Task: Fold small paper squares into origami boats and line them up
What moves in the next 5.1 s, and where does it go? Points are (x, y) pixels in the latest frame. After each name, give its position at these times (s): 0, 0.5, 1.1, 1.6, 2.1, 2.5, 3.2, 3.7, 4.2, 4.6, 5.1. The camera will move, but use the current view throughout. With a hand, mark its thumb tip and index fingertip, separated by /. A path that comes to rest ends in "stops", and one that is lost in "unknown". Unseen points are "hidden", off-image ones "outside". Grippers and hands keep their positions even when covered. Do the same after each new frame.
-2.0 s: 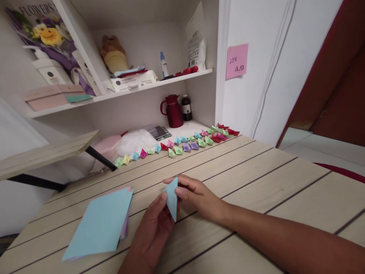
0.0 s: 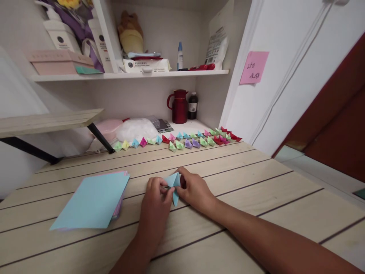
light blue folded paper: (174, 185) (170, 192) (168, 195) (169, 196) (168, 198) (167, 197) (167, 196) (169, 199) (170, 197) stops
left hand: (171, 189)/(168, 188) (162, 192)/(163, 191) (157, 197)/(163, 196) (152, 201)/(161, 199) (166, 200)/(165, 199) (166, 201)/(164, 197) (166, 200)/(163, 196) (161, 199)/(164, 200) (164, 206)/(166, 201) (166, 206)/(165, 201) (167, 200)/(167, 204)
right hand: (178, 188)/(176, 181) (174, 190)/(168, 175) (178, 195)/(171, 190) (176, 192)/(174, 194) (173, 194)/(167, 191) (171, 195)/(165, 190) (171, 200)/(165, 191) (171, 216)/(163, 193) (180, 203)/(171, 190) (176, 195)/(172, 195) (175, 199)/(170, 194)

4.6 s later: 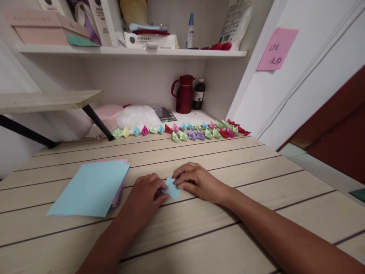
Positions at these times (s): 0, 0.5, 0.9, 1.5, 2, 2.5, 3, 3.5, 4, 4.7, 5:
light blue folded paper: (172, 189) (172, 187) (172, 185) (173, 188) (175, 196) (176, 196) (177, 195) (176, 195) (175, 194) (173, 192) (174, 191)
left hand: (167, 197)/(167, 192) (168, 191)/(168, 195) (166, 189)/(168, 190) (168, 191)/(170, 194) (168, 194)/(170, 198) (168, 192)/(168, 198) (166, 190)/(167, 192) (166, 192)/(166, 195) (164, 191)/(162, 185) (166, 215)/(170, 190) (165, 215)/(169, 190)
right hand: (179, 187)/(174, 186) (177, 191)/(172, 186) (177, 185)/(173, 180) (178, 188)/(179, 187) (178, 192)/(180, 192) (178, 192)/(180, 191) (178, 186)/(181, 189) (178, 184)/(183, 188) (174, 184)/(183, 184) (172, 182)/(181, 181) (175, 185)/(173, 171)

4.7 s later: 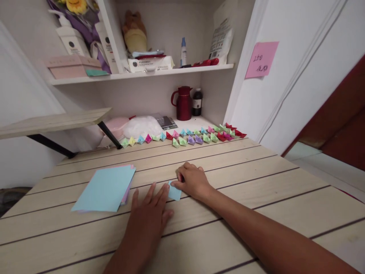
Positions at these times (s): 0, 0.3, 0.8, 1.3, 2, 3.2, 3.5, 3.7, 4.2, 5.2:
light blue folded paper: (174, 191) (175, 190) (173, 191) (176, 194) (175, 197) (179, 194) (179, 194) (180, 199) (181, 204) (177, 210)
left hand: (168, 211)/(171, 189) (167, 211)/(170, 190) (168, 210)/(170, 190) (167, 209)/(172, 191) (167, 209)/(173, 191) (179, 215)/(178, 191) (177, 216)/(179, 193) (180, 231)/(180, 202) (177, 232)/(177, 201) (177, 228)/(178, 205)
right hand: (173, 183)/(181, 182) (176, 185)/(174, 173) (182, 191)/(170, 183) (189, 196)/(180, 191) (184, 219)/(174, 192) (187, 218)/(178, 190) (189, 213)/(181, 188) (190, 214)/(179, 190) (183, 197)/(174, 190) (179, 198)/(176, 193)

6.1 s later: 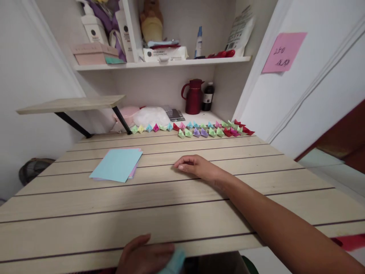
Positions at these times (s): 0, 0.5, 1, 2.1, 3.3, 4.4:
light blue folded paper: (176, 169) (176, 157) (190, 162) (183, 178) (183, 178) (180, 171)
right hand: (178, 167)/(175, 168) (182, 157)/(180, 154) (189, 157)/(192, 159) (183, 168)/(178, 170) (188, 187)/(182, 172) (184, 174)/(184, 174)

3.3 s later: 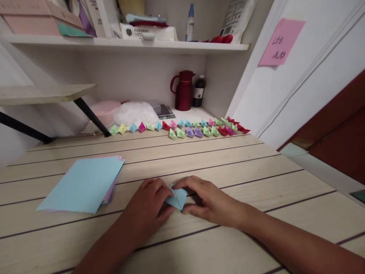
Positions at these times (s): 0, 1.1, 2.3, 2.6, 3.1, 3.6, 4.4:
light blue folded paper: (177, 198) (173, 187) (172, 186) (172, 187) (172, 187) (171, 192) (173, 189)
left hand: (169, 207)/(173, 199) (167, 190)/(168, 197) (165, 188)/(161, 192) (165, 188)/(161, 192) (164, 199)/(171, 180) (157, 206)/(162, 184) (176, 207)/(171, 190)
right hand: (185, 211)/(176, 191) (179, 191)/(179, 191) (179, 186)/(184, 184) (179, 187)/(172, 182) (178, 186)/(170, 181) (177, 187)/(170, 183) (186, 205)/(174, 192)

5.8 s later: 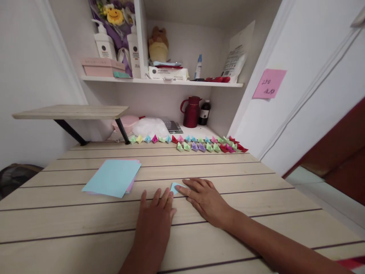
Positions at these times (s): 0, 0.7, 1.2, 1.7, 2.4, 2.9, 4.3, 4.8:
light blue folded paper: (175, 189) (175, 189) (173, 189) (178, 189) (178, 174) (178, 173) (181, 177) (183, 176)
left hand: (171, 207)/(175, 196) (167, 208)/(173, 196) (168, 200)/(167, 193) (176, 194)/(173, 190) (179, 178)/(178, 182) (174, 171)/(177, 179) (178, 174)/(180, 172) (179, 175)/(180, 173)
right hand: (190, 199)/(177, 189) (189, 195)/(181, 191) (179, 190)/(182, 184) (181, 195)/(180, 185) (182, 176)/(183, 164) (178, 168)/(181, 175) (185, 169)/(184, 178) (185, 169)/(184, 177)

